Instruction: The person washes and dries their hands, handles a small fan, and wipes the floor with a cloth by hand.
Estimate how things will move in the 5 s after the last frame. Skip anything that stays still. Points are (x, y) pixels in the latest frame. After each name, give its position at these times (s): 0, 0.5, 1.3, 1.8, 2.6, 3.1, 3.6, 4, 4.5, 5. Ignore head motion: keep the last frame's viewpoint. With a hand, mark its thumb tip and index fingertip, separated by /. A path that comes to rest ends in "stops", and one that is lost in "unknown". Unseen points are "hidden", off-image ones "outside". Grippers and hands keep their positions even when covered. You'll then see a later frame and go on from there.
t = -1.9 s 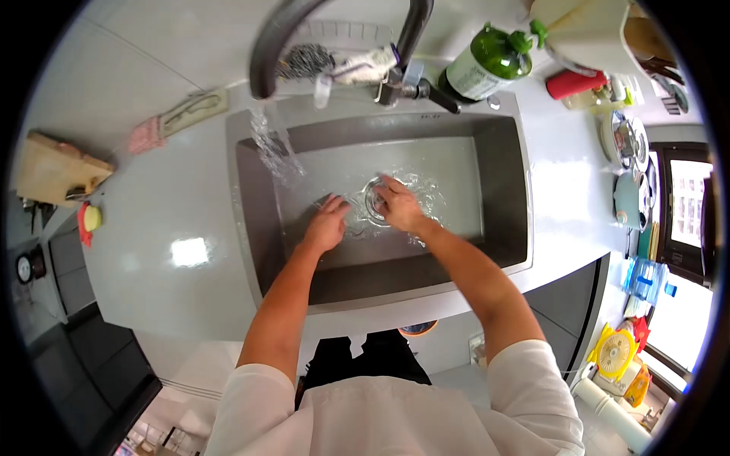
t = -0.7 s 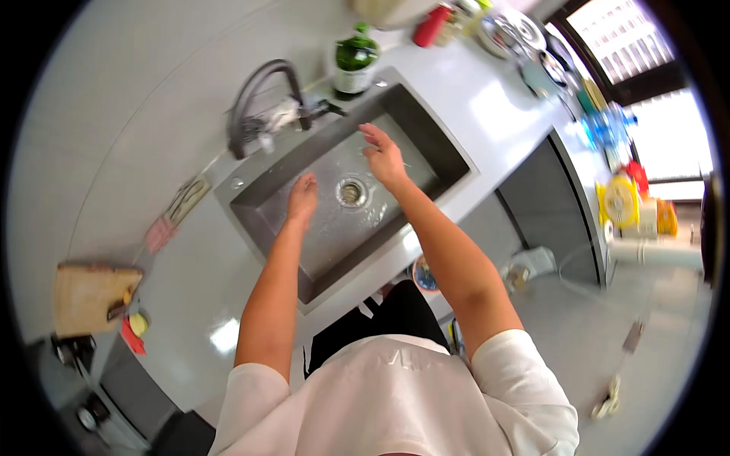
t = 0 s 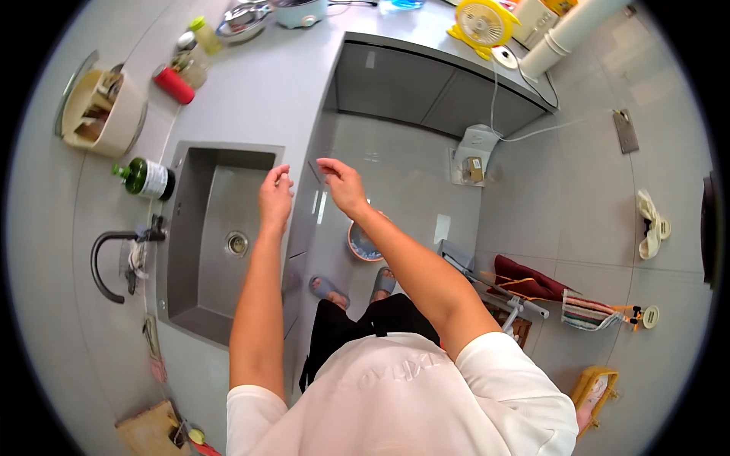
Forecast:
left hand: (286, 174)/(288, 166) (360, 164)/(363, 159) (527, 174)/(528, 174) (583, 278)/(580, 279) (612, 313)/(606, 324) (624, 311)/(622, 325) (592, 266)/(591, 262) (524, 118)/(523, 116) (474, 15)/(473, 16) outside
right hand: (331, 175)/(319, 161) (411, 178)/(406, 163) (556, 223)/(559, 216) (594, 323)/(594, 330) (618, 314)/(621, 313) (612, 332)/(615, 319) (605, 304)/(615, 306) (578, 172)/(582, 166) (526, 48)/(527, 43) (512, 14)/(513, 14)

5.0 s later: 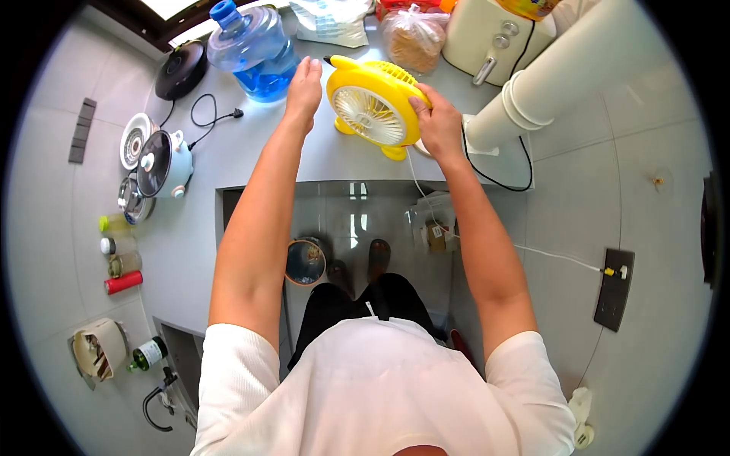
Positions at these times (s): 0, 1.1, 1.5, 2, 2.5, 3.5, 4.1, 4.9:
small yellow fan: (374, 106) (364, 227) (369, 252) (376, 217) (377, 211) hidden hidden hidden
left hand: (317, 60)/(309, 58) (296, 243)/(300, 234) (332, 248)/(334, 242) (351, 218)/(351, 213) (354, 217)/(351, 211) (252, 428)/(248, 420) outside outside
right hand: (410, 97)/(418, 84) (398, 261)/(399, 246) (390, 256)/(392, 247) (389, 222)/(391, 216) (393, 220)/(395, 211) (254, 367)/(252, 367) outside (213, 449)/(211, 448)

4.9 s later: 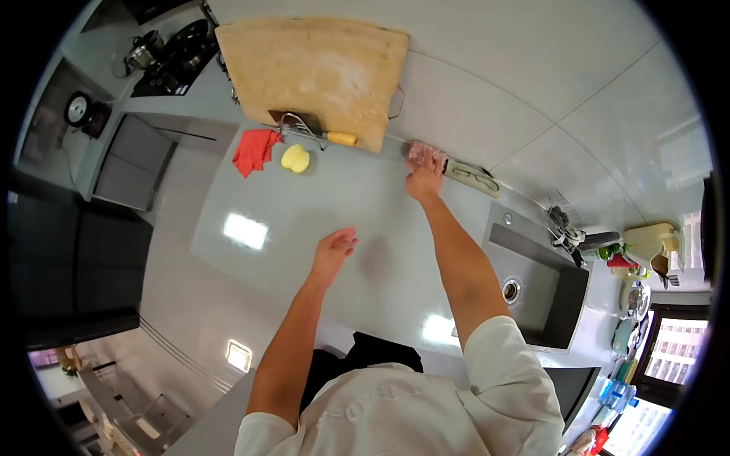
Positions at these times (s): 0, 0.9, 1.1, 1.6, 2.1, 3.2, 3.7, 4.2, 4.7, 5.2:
pink cleaning cloth: (425, 157) (109, 306) (92, 300) (71, 248) (86, 224) (142, 218) (150, 217) (151, 218) (145, 217) (154, 205)
left hand: (349, 236)/(354, 229) (153, 287)/(159, 268) (132, 283)/(138, 273) (100, 247)/(105, 246) (111, 237)/(113, 234) (160, 235)/(158, 233) stops
right hand: (413, 173)/(409, 161) (152, 255)/(155, 247) (131, 260)/(132, 258) (106, 243)/(109, 244) (114, 218)/(114, 220) (159, 219)/(158, 220) (168, 225)/(165, 221) (169, 226)/(166, 223) (162, 225)/(158, 222) (171, 213)/(168, 205)

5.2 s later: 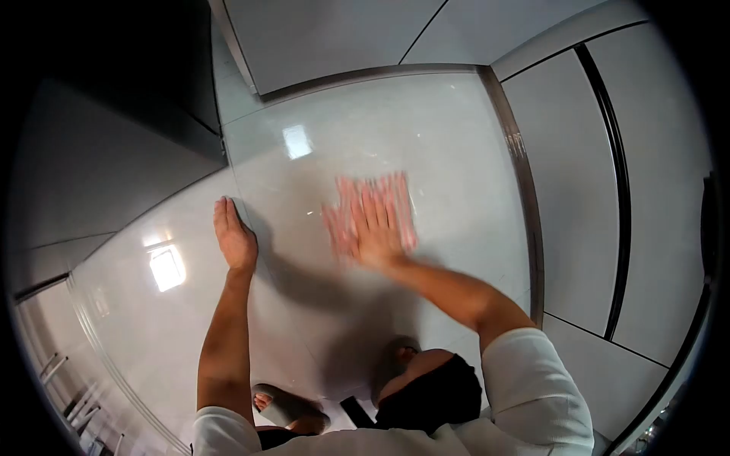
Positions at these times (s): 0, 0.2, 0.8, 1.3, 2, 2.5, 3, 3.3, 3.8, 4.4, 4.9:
pink cleaning cloth: (371, 218) (352, 235) (404, 188) (356, 140) (449, 235) (420, 170) (405, 181) (463, 249) (428, 208) (430, 162) (446, 106)
left hand: (235, 219)/(230, 199) (248, 216)/(242, 197) (278, 209)/(275, 186) (298, 176)/(296, 156) (300, 177)/(299, 155) (297, 179)/(300, 157) (316, 177)/(317, 156) (316, 174)/(316, 153) (355, 193)/(360, 173) (336, 171)/(337, 151) (385, 127)/(389, 107)
right hand: (346, 234)/(357, 199) (329, 254)/(330, 219) (381, 187)/(402, 161) (334, 146)/(331, 119) (437, 229)/(459, 216) (398, 168)/(413, 141) (382, 184)/(401, 156) (444, 246)/(464, 226) (402, 217)/(413, 186) (413, 169)/(414, 147) (437, 94)/(456, 90)

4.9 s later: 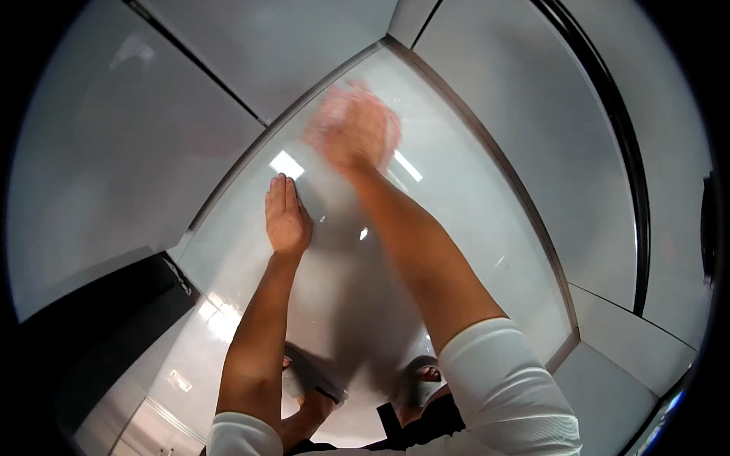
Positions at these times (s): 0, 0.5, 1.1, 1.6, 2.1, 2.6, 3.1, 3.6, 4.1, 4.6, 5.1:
pink cleaning cloth: (354, 127) (376, 160) (441, 200) (436, 124) (457, 204) (512, 270) (468, 210) (486, 248) (515, 299) (505, 234) (513, 303)
left hand: (295, 201)/(287, 178) (300, 164)/(294, 142) (325, 161)/(323, 136) (326, 159)/(326, 134) (374, 180)/(378, 155) (371, 179)/(379, 155) (380, 191)/(390, 170) (391, 198)/(405, 178) (409, 199)/(422, 182) (461, 233)/(472, 215) (458, 233)/(465, 213)
right hand: (335, 122)/(357, 98) (350, 171)/(346, 147) (418, 192)/(440, 173) (424, 109)/(444, 96) (441, 187)/(457, 173) (511, 255)/(529, 254) (453, 200)/(472, 184) (473, 233)/(489, 222) (517, 283)/(527, 280) (492, 221)/(509, 210) (514, 288)/(525, 287)

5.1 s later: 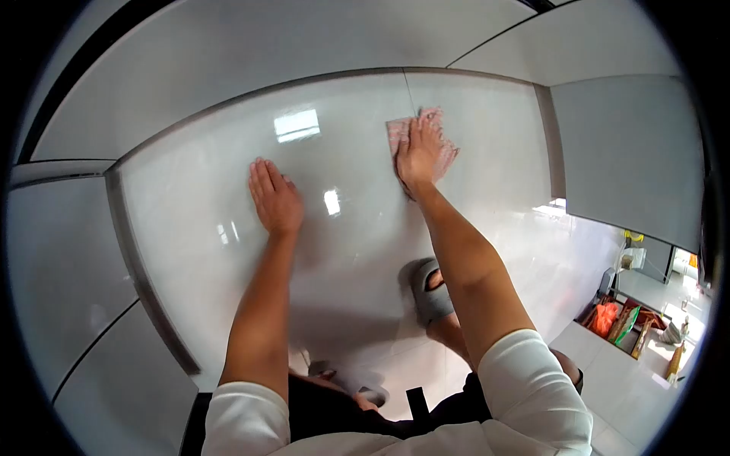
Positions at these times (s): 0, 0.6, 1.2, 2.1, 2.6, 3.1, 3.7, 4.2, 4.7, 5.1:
pink cleaning cloth: (421, 147) (334, 163) (422, 208) (422, 239) (494, 246) (408, 191) (483, 237) (473, 159) (505, 203) (489, 182)
left hand: (284, 180)/(267, 163) (273, 190)/(264, 170) (275, 243)/(269, 226) (299, 239)/(294, 220) (368, 214)/(364, 191) (337, 209)/(330, 190) (372, 197)/(369, 173) (359, 194)/(350, 170) (408, 193)/(406, 161) (379, 153)/(377, 136)
right hand: (402, 138)/(415, 121) (293, 164)/(309, 136) (397, 192)/(412, 173) (390, 237)/(395, 217) (487, 234)/(500, 225) (380, 199)/(384, 172) (464, 229)/(467, 217) (455, 149)/(467, 132) (489, 194)/(505, 180) (469, 190)/(463, 170)

